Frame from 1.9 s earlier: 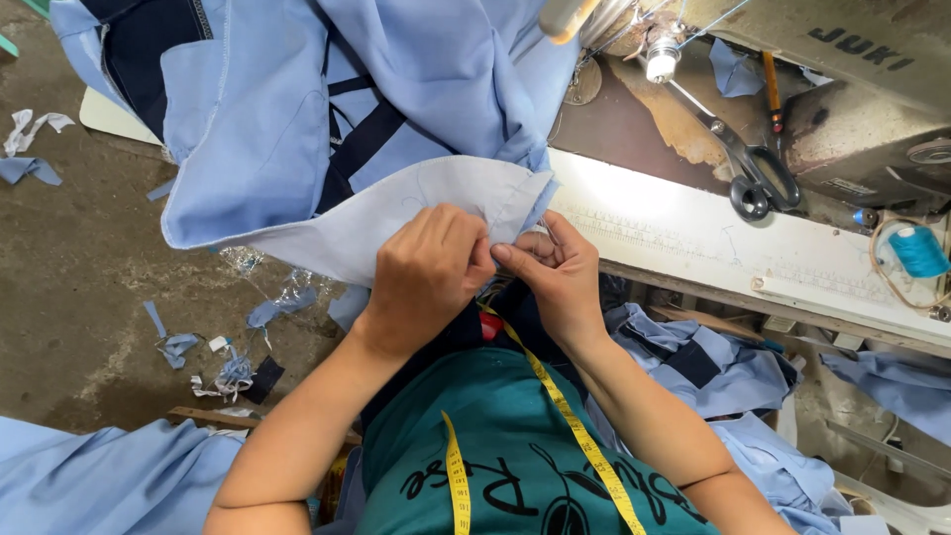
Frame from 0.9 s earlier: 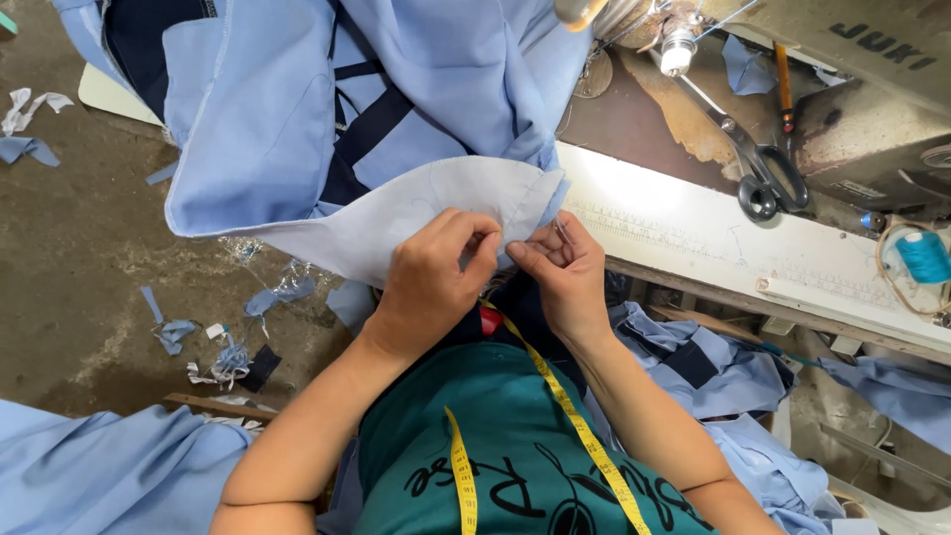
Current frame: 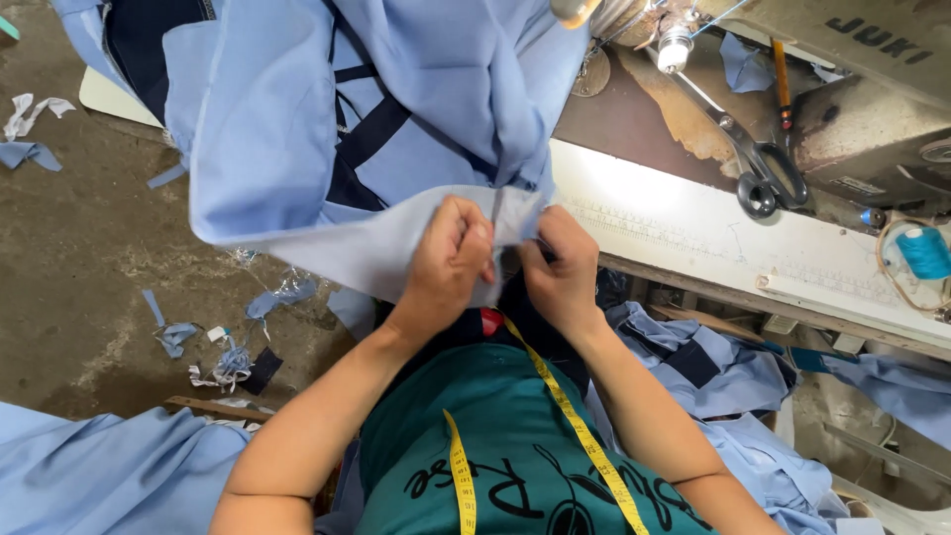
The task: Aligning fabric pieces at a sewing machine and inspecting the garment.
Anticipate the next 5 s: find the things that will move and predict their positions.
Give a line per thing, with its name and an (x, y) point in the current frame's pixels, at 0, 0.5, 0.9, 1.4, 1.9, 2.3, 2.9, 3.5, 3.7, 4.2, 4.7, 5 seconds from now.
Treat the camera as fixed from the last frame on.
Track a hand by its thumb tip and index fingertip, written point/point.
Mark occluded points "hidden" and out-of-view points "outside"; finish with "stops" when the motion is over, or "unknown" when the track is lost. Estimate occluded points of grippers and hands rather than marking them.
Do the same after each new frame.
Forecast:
light blue garment with navy trim: (369, 126) (376, 121) (371, 115) (361, 113) stops
left hand: (487, 233)/(492, 246) (542, 211)/(530, 163) (492, 215)/(486, 147) (428, 203)/(436, 194) (430, 212)/(391, 113) (418, 191)/(420, 125) (426, 175)/(417, 110) (427, 172)/(411, 106) (429, 169)/(409, 105) (426, 180)/(411, 115) (409, 204)/(430, 132) (414, 204)/(447, 136)
right hand: (517, 227)/(520, 223) (543, 240)/(538, 192) (531, 223)/(519, 176) (469, 170)/(466, 160) (465, 141)/(456, 143) (486, 145)/(477, 126) (468, 176)/(463, 177) (458, 177)/(452, 166) (471, 167)/(463, 167) (563, 127)/(555, 133) (484, 186)/(483, 183) (497, 188)/(488, 192)

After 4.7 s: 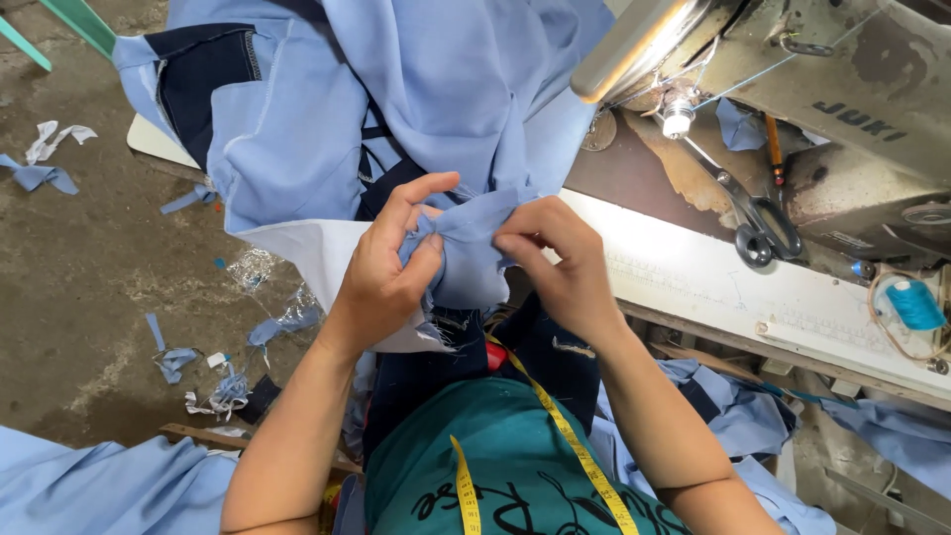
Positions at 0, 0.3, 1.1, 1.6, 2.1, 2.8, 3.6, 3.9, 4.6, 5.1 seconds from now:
left hand: (432, 250)/(454, 186) (436, 250)/(470, 190) (513, 286)/(515, 270) (482, 254)/(476, 270) (488, 262)/(491, 268) (483, 261)/(481, 275) (486, 257)/(478, 273) (458, 247)/(454, 260) (505, 304)/(508, 311) (547, 265)/(558, 222)
right hand: (501, 234)/(500, 232) (514, 238)/(505, 241) (526, 261)/(520, 245) (515, 260)/(517, 248) (509, 267)/(514, 247) (504, 276)/(510, 250) (508, 268)/(512, 245) (513, 265)/(514, 248) (512, 262)/(514, 250) (568, 261)/(553, 247)

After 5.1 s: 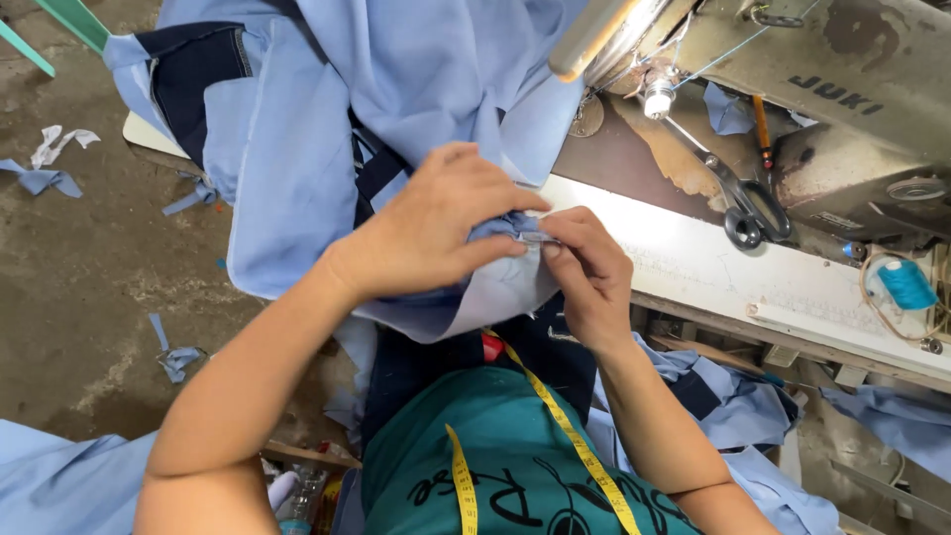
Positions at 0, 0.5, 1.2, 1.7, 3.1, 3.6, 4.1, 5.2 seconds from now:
left hand: (526, 247)/(536, 206) (518, 201)/(520, 226) (517, 219)/(517, 237) (499, 211)/(498, 218) (549, 230)/(541, 204) (521, 221)/(528, 224) (507, 216)/(506, 223) (511, 232)/(518, 236)
right hand: (548, 244)/(533, 232) (569, 220)/(562, 234) (536, 256)/(541, 258) (532, 258)/(530, 260) (553, 198)/(554, 195) (554, 211)/(544, 218) (527, 228)/(528, 242) (534, 220)/(527, 235)

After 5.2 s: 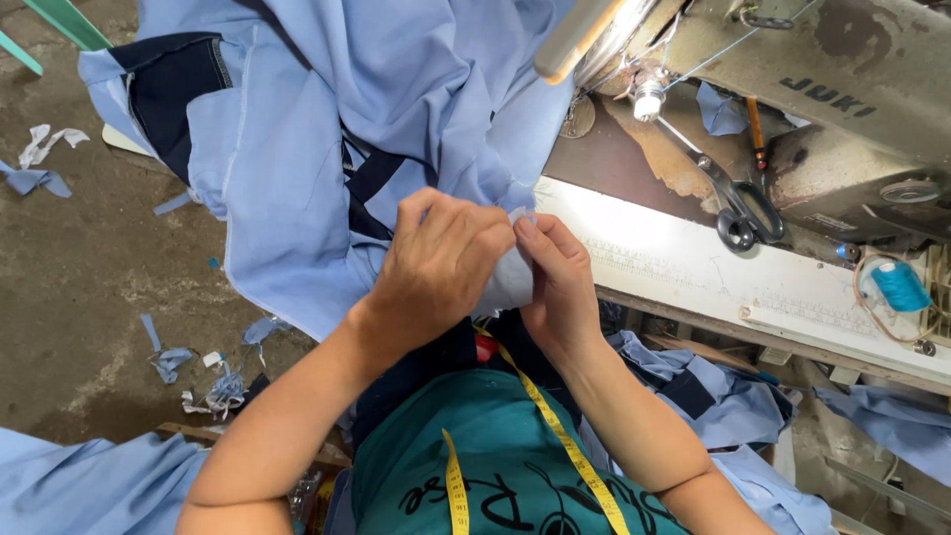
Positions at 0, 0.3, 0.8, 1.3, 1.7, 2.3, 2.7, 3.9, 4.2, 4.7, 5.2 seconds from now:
left hand: (499, 234)/(507, 237) (529, 303)/(540, 309) (499, 224)/(494, 231) (487, 224)/(489, 237) (481, 207)/(479, 223) (485, 212)/(486, 221) (525, 283)/(502, 222) (474, 168)/(470, 177) (530, 266)/(518, 239) (492, 215)/(497, 210) (480, 193)/(493, 219)
right hand: (526, 219)/(519, 234) (524, 190)/(521, 206) (524, 220)/(521, 238) (525, 210)/(520, 230) (519, 223)/(514, 236) (519, 217)/(517, 236) (524, 201)/(520, 219) (509, 208)/(526, 221) (541, 204)/(542, 210) (520, 225)/(517, 231) (517, 223)/(509, 225)

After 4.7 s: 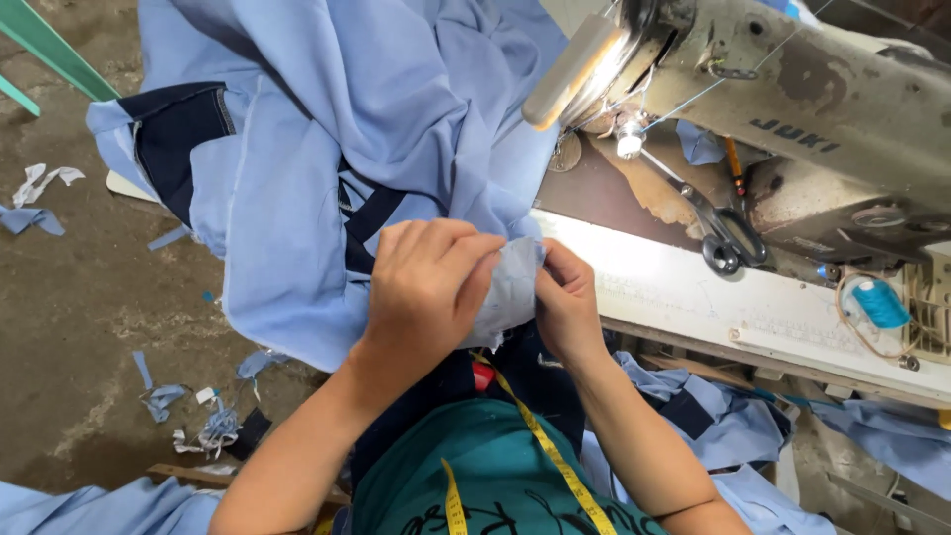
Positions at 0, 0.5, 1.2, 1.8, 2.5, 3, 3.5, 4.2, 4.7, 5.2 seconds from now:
light blue garment with navy trim: (367, 193) (369, 188) (371, 185) (368, 183) (376, 187) (371, 193) (348, 138) (366, 195) stops
left hand: (494, 245)/(499, 240) (483, 225)/(495, 249) (438, 171)/(437, 178) (437, 147)/(461, 142) (494, 285)/(493, 293) (478, 239)/(487, 214) (472, 249)/(491, 223) (512, 274)/(516, 247) (481, 250)/(493, 241) (475, 239)/(474, 256)
right hand: (519, 251)/(517, 258) (517, 250)/(509, 252) (517, 243)/(509, 248) (517, 232)/(511, 245) (514, 215)/(517, 230) (539, 219)/(535, 234) (501, 238)/(505, 254) (527, 220)/(526, 215) (519, 238)/(518, 253) (479, 289)/(501, 265)

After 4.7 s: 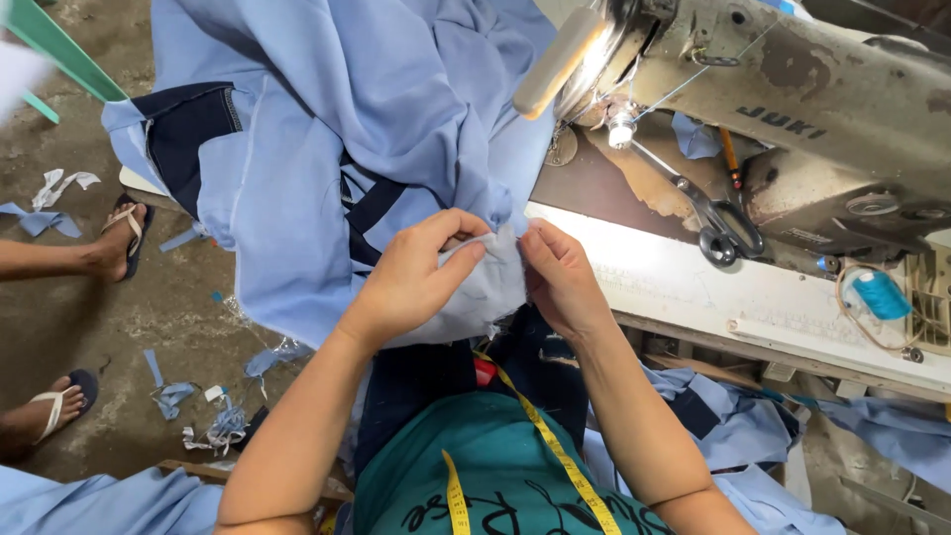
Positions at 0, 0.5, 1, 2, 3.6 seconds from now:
light blue garment with navy trim: (370, 190) (368, 191) (366, 190) (380, 219) (295, 119)
left hand: (479, 244)/(491, 236) (474, 233)/(473, 250) (469, 266)/(462, 283) (520, 210)/(540, 169) outside
right hand: (517, 233)/(516, 248) (477, 283)/(499, 259) (508, 261)/(504, 272) (539, 223)/(534, 197) (404, 152)/(390, 120)

